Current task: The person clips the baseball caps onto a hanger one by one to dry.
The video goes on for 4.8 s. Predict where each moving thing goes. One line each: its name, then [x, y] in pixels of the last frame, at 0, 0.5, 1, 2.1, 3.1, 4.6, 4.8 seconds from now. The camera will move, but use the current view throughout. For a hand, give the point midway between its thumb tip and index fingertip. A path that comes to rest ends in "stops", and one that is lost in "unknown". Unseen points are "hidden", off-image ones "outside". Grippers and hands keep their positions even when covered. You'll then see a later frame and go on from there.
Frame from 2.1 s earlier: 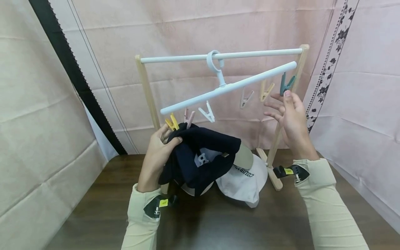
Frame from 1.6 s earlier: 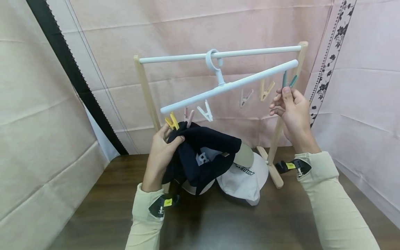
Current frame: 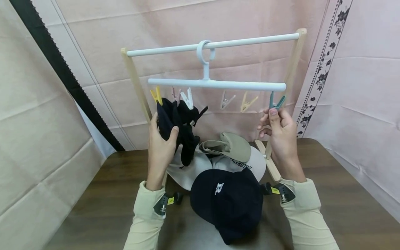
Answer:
light blue clip hanger: [209, 83] [210, 83] [216, 81] [221, 81] [224, 80] stops
navy cap with white logo: [228, 201] [228, 201] [228, 201] [233, 202] [225, 188] [212, 158] [212, 156]
navy baseball cap: [170, 126] [174, 125] [180, 128] [182, 121] stops
left hand: [165, 119] [174, 120] [182, 124] [257, 204] [233, 188] [207, 140] [207, 140]
right hand: [266, 110] [268, 108] [279, 103] [285, 101] [274, 104] [208, 95] [207, 95]

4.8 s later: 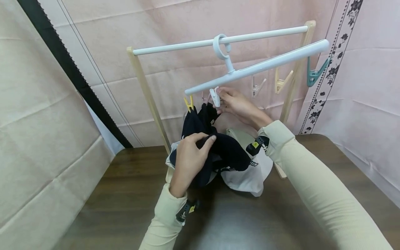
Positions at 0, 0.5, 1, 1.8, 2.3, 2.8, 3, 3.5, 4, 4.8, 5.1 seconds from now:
navy cap with white logo: [217, 154] [216, 157] [217, 158] [220, 147] [222, 148] [226, 145] [227, 143] [228, 138] stops
left hand: [213, 138] [210, 143] [210, 142] [213, 123] [213, 125] [222, 119] [217, 115] [221, 114] [218, 110] [218, 108] [218, 107]

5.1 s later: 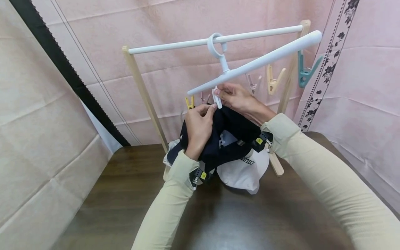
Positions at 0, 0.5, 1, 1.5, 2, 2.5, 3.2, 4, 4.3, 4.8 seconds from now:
light blue clip hanger: [228, 75] [228, 75] [229, 75] [229, 76] [229, 76] [228, 76] [224, 78] [218, 80] [216, 81] [216, 83]
navy cap with white logo: [225, 134] [225, 134] [224, 134] [221, 135] [220, 135] [218, 134] [218, 134] [217, 130] [211, 127] [211, 127]
left hand: [214, 106] [212, 104] [212, 107] [209, 108] [206, 107] [204, 108] [199, 120] [200, 120] [215, 120] [218, 108]
right hand: [212, 93] [212, 94] [215, 96] [237, 97] [261, 94] [295, 81] [291, 98] [260, 121] [240, 130] [230, 135]

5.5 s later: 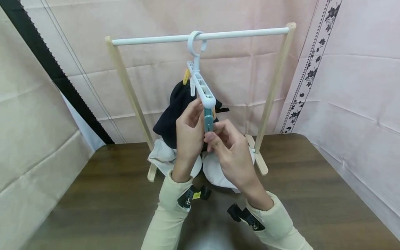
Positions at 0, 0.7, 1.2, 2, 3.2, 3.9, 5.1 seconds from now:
light blue clip hanger: [199, 83] [192, 85] [179, 80] [171, 77] [172, 77] [171, 77] [168, 75]
khaki baseball cap: hidden hidden [217, 141] [224, 136] [227, 160] [229, 161] [222, 152]
white Colorado cap: [219, 171] [219, 171] [219, 171] [219, 171] [242, 187] [226, 192] [226, 192]
left hand: [206, 103] [191, 102] [172, 103] [150, 100] [150, 99] [153, 99] [158, 95]
right hand: [205, 134] [210, 130] [216, 134] [217, 149] [243, 156] [201, 181] [208, 166]

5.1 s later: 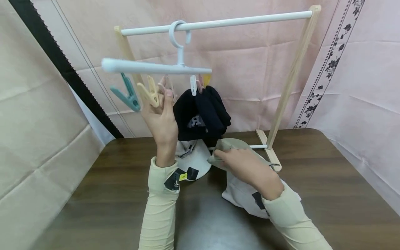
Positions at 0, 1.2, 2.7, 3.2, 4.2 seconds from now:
khaki baseball cap: [234, 151] [254, 149] [224, 159] [215, 148] [210, 141]
left hand: [167, 91] [167, 88] [167, 84] [175, 84] [180, 85]
right hand: [219, 164] [226, 149] [209, 131] [201, 118] [193, 111]

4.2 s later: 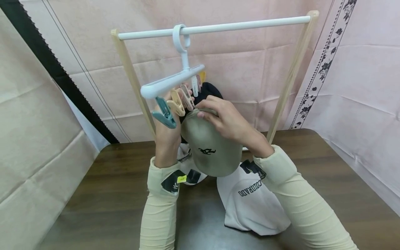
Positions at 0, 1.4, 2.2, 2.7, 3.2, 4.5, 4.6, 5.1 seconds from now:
light blue clip hanger: [184, 75] [186, 76] [190, 72] [190, 72] [189, 74] [196, 76] stops
khaki baseball cap: [212, 143] [212, 138] [211, 136] [214, 132] [212, 135] [206, 135] stops
left hand: [181, 88] [187, 93] [197, 98] [195, 107] [192, 113] [187, 118] [183, 116] [160, 141]
right hand: [195, 114] [200, 106] [229, 123] [229, 117] [220, 119] [207, 96] [208, 97] [212, 100]

